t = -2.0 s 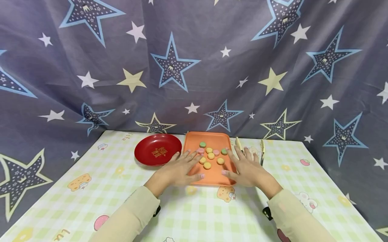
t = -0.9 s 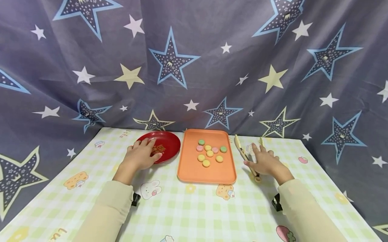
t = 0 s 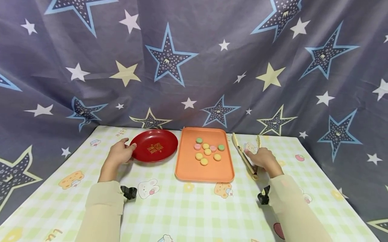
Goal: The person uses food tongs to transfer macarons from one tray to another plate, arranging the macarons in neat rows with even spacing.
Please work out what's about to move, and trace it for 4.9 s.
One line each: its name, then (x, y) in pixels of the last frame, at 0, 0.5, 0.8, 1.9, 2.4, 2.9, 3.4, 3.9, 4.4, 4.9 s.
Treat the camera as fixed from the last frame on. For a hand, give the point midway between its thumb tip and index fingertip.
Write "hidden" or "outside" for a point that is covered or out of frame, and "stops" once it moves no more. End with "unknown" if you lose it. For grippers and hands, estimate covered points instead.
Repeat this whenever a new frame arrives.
cream-yellow food tongs: (249, 155) (250, 155) (251, 154) (252, 144) (252, 142) (252, 143) (251, 149) (246, 160) (244, 162) (241, 159)
left hand: (129, 140) (127, 143) (128, 144) (127, 146) stops
right hand: (245, 156) (242, 156) (243, 156) (246, 147) (247, 146) (246, 148) (248, 151) (244, 160) (241, 163) (239, 160)

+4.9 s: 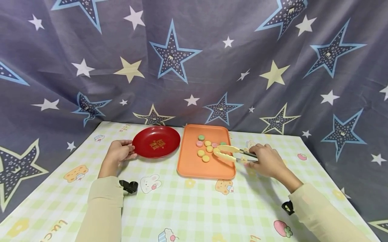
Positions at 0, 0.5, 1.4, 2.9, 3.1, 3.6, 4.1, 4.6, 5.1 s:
cream-yellow food tongs: (243, 156) (233, 148) (200, 136) (167, 138) (166, 139) (168, 137) (177, 136) (193, 144) (208, 152)
yellow macaron: (216, 151) (206, 142) (177, 133) (150, 134) stops
right hand: (241, 158) (230, 150) (201, 141) (166, 142) (165, 143) (167, 140) (178, 141) (194, 148) (208, 156)

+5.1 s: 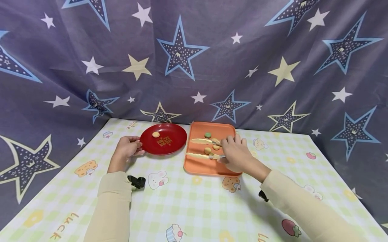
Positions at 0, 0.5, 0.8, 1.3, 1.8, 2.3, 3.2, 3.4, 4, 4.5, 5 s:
cream-yellow food tongs: (215, 150) (230, 155) (235, 157) (238, 157) (238, 159) (238, 159) (229, 146) (223, 145) (201, 140) (190, 135) (184, 135)
yellow macaron: (212, 156) (212, 156) (212, 156) (212, 156) (213, 156) (213, 156) (205, 142) (198, 141) (177, 137) (170, 134) (165, 133)
right hand: (215, 154) (230, 159) (235, 160) (236, 161) (237, 163) (236, 162) (228, 150) (222, 149) (199, 142) (188, 137) (181, 136)

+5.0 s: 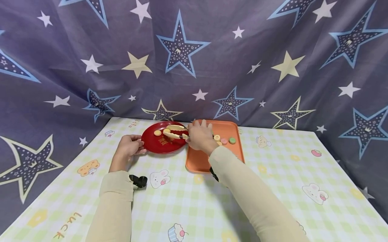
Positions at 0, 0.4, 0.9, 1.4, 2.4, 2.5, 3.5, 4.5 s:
cream-yellow food tongs: (186, 133) (183, 134) (183, 134) (185, 130) (221, 140) (223, 142) (235, 152) (231, 148)
right hand: (183, 135) (181, 136) (181, 135) (185, 133) (217, 143) (219, 144) (232, 155) (228, 149)

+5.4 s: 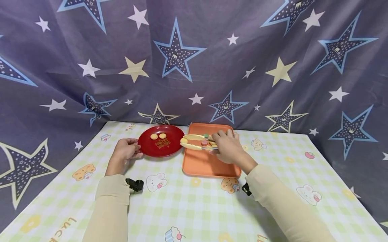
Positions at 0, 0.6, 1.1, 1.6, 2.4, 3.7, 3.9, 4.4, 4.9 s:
cream-yellow food tongs: (208, 143) (198, 140) (191, 139) (186, 137) (186, 137) (220, 137) (228, 140) (240, 145) (250, 147)
yellow macaron: (184, 141) (175, 138) (171, 136) stops
right hand: (206, 145) (195, 141) (189, 141) (185, 139) (184, 139) (217, 140) (225, 141) (240, 148) (248, 149)

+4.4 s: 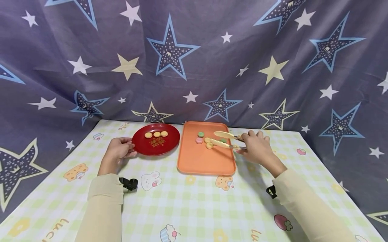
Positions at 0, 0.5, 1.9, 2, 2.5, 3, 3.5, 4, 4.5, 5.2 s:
cream-yellow food tongs: (235, 143) (244, 144) (239, 144) (238, 145) (239, 145) (238, 147) (243, 149) (244, 152) (244, 153) (227, 144)
green macaron: (224, 141) (224, 141) (215, 142) (214, 142) (217, 143) (216, 143) (219, 145) (220, 150) (220, 151) (204, 142)
right hand: (234, 145) (242, 146) (236, 147) (235, 147) (235, 148) (235, 149) (239, 152) (241, 155) (242, 156) (225, 147)

